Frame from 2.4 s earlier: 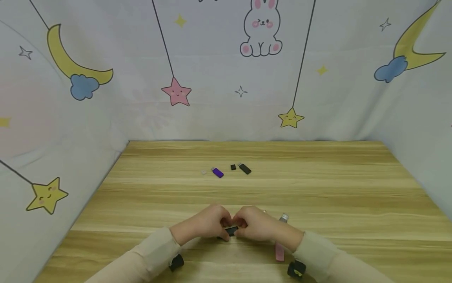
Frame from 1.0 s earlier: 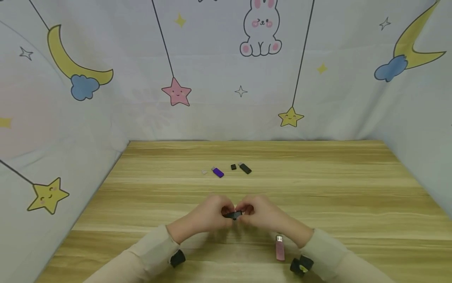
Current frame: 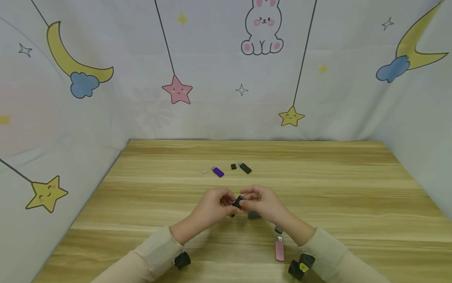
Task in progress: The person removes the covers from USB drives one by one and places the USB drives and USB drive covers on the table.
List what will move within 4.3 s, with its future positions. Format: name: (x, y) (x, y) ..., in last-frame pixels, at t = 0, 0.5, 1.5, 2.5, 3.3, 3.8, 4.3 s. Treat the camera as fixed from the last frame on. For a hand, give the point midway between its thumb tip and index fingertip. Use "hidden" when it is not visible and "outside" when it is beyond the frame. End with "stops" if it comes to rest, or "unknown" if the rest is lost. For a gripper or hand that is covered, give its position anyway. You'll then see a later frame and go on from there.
black USB drive: (235, 208) (238, 214) (239, 215) (243, 213) (248, 212) (250, 212) (253, 200)
black USB cap: (240, 200) (238, 201) (235, 203) (235, 206) (237, 210) (236, 208) (239, 194)
left hand: (234, 205) (235, 204) (237, 203) (236, 206) (238, 212) (239, 208) (238, 196)
right hand: (237, 197) (236, 201) (233, 204) (234, 207) (237, 213) (239, 211) (245, 198)

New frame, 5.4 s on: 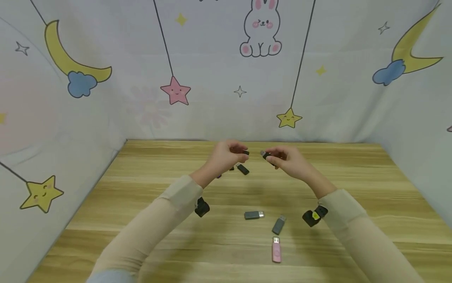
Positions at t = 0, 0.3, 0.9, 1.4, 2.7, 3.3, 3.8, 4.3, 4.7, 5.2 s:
black USB drive: (268, 156) (270, 153) (271, 149) (272, 156) (269, 167) stops
black USB cap: (246, 153) (251, 147) (258, 148) (258, 155) (261, 168) stops
left hand: (245, 153) (249, 147) (255, 150) (255, 155) (258, 166) (258, 165) (258, 164) (257, 157) (258, 157) (256, 174)
right hand: (261, 155) (263, 152) (265, 147) (266, 154) (264, 163) (265, 163) (266, 163) (270, 155) (271, 154) (266, 169)

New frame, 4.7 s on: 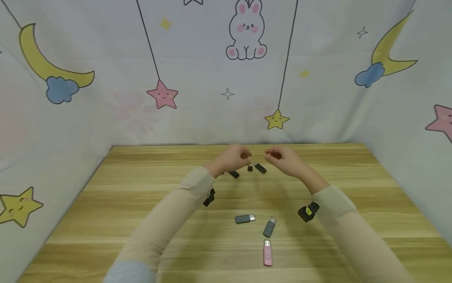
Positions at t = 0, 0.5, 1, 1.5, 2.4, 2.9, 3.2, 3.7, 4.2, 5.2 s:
gray USB drive: (243, 219) (243, 219) (243, 219) (243, 219) (243, 218) (243, 218) (243, 215) (244, 208) (244, 210) (243, 215)
clear USB cap: (252, 217) (252, 217) (252, 217) (252, 217) (250, 216) (250, 215) (249, 214) (251, 205) (250, 205) (241, 205)
left hand: (248, 158) (246, 175) (240, 190) (239, 207) (238, 220) (238, 220) (238, 218) (238, 212) stops
right hand: (261, 155) (256, 169) (249, 190) (242, 206) (241, 217) (241, 217) (241, 214) (241, 208) (241, 208) (236, 209)

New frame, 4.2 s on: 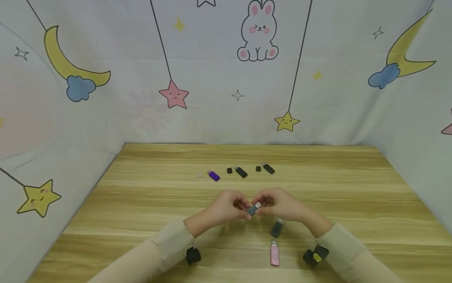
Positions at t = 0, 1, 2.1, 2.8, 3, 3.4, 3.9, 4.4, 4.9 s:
gray USB drive: (252, 210) (251, 215) (251, 222) (249, 225) (249, 225) (244, 214) (237, 195) (230, 183) (223, 185)
clear USB cap: (258, 205) (249, 205) (244, 214) (243, 223) (243, 224) (237, 211) (225, 194) (213, 186) (209, 184)
left hand: (246, 213) (245, 212) (243, 216) (242, 226) (241, 225) (235, 214) (222, 195) (212, 185) (206, 184)
right hand: (250, 208) (245, 208) (241, 218) (240, 226) (240, 225) (238, 214) (232, 194) (222, 181) (216, 180)

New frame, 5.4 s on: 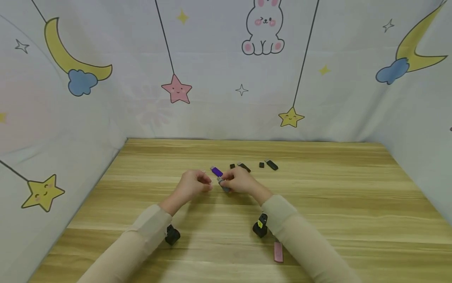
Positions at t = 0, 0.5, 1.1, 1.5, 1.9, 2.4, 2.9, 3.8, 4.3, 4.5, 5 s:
left hand: (208, 184) (209, 189) (210, 190) (210, 190) (210, 189) (209, 183) (224, 180) (261, 200) (271, 209) (273, 211) (274, 216)
right hand: (216, 182) (217, 186) (217, 186) (218, 187) (218, 186) (221, 178) (232, 176) (270, 198) (279, 211) (280, 217) (280, 224)

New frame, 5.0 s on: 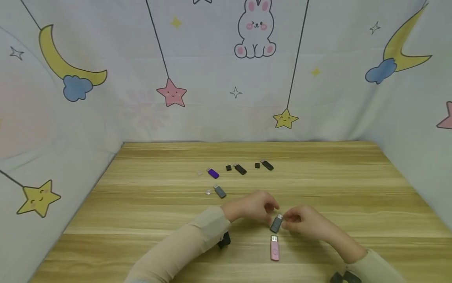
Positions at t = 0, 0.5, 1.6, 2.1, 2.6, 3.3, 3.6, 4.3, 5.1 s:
gray USB drive: (277, 223) (277, 223) (271, 222) (270, 217) (262, 213) (252, 220) (249, 223) stops
left hand: (270, 215) (271, 217) (266, 220) (263, 217) (255, 213) (246, 222) (244, 226) stops
right hand: (276, 222) (276, 221) (266, 225) (265, 219) (259, 213) (246, 219) (244, 226) (243, 230) (244, 226)

